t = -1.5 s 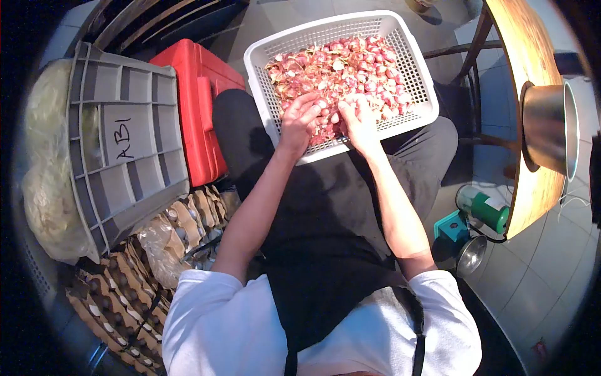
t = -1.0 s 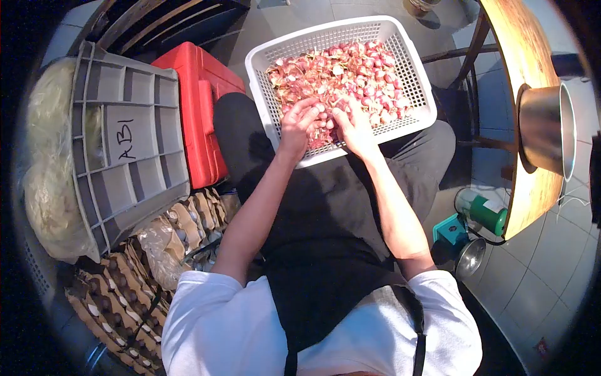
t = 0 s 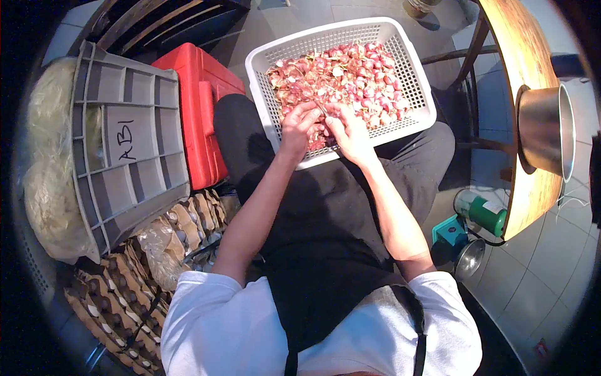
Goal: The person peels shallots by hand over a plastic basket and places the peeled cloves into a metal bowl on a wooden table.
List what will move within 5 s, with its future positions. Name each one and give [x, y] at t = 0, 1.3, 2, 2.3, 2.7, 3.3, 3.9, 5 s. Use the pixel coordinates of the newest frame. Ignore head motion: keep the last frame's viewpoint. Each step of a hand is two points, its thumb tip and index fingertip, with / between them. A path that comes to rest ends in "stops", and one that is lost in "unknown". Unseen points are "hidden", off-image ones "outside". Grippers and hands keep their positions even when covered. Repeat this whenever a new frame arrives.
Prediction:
small paring knife: [323, 108] [338, 108] [336, 106] [323, 110] [326, 111] [323, 109] [328, 112] [328, 111]

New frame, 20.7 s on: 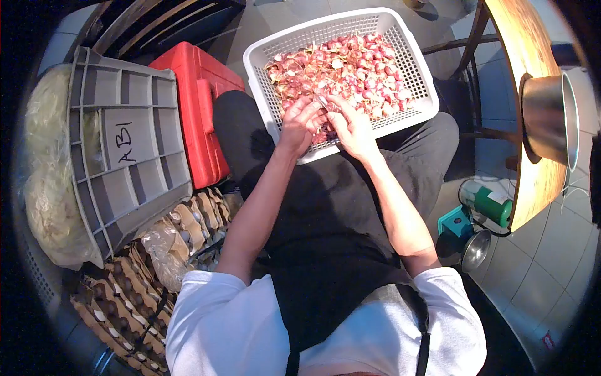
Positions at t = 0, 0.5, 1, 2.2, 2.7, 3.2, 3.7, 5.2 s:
small shallot: [317, 104] [320, 104] [323, 106] [324, 104] [326, 109] [329, 113] stops
small paring knife: [323, 102] [331, 101] [328, 102] [333, 103] stops
left hand: [314, 103]/[317, 97] [313, 104]/[318, 98] [316, 105]/[320, 99] [316, 104]/[322, 98] [318, 105]/[323, 106] [325, 109]/[329, 107] [322, 107]/[326, 111] [322, 110]/[323, 107]
right hand: [332, 113]/[329, 96] [336, 110]/[332, 97] [335, 111]/[331, 98] [337, 110]/[330, 100] [333, 111]/[332, 102] [330, 114]/[341, 91] [329, 117]/[338, 95] [333, 118]/[335, 95]

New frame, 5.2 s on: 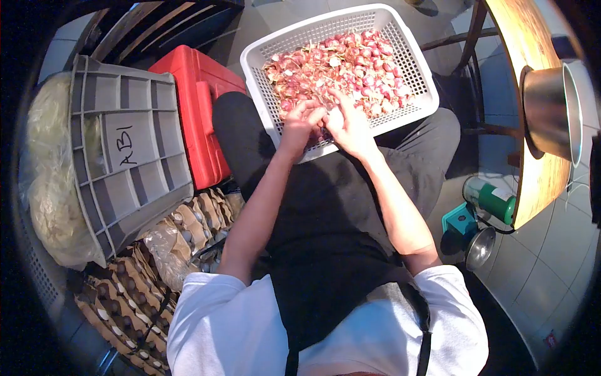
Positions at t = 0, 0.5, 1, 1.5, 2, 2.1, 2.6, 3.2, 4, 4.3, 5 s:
small shallot: [324, 115] [315, 109] [319, 107] [316, 106] [313, 106] [313, 107] [313, 107] [321, 102] [316, 103] [328, 86] hidden
small paring knife: [331, 100] [319, 104] [324, 104] [322, 104] [317, 103] [317, 103] [318, 103] [333, 97] [347, 92] hidden hidden
left hand: [319, 109]/[321, 106] [311, 103]/[318, 98] [316, 106]/[321, 104] [314, 104]/[317, 100] [309, 105]/[312, 99] [311, 104]/[312, 100] [311, 104]/[312, 101] [315, 103]/[318, 98] [312, 106]/[317, 98] [327, 92]/[332, 85] [346, 62]/[337, 64]
right hand: [330, 116]/[332, 94] [327, 116]/[327, 98] [329, 111]/[326, 100] [329, 110]/[329, 97] [326, 114]/[325, 101] [326, 114]/[325, 100] [326, 113]/[326, 101] [336, 103]/[334, 94] [345, 97]/[348, 83] [358, 92]/[370, 77] [403, 79]/[407, 69]

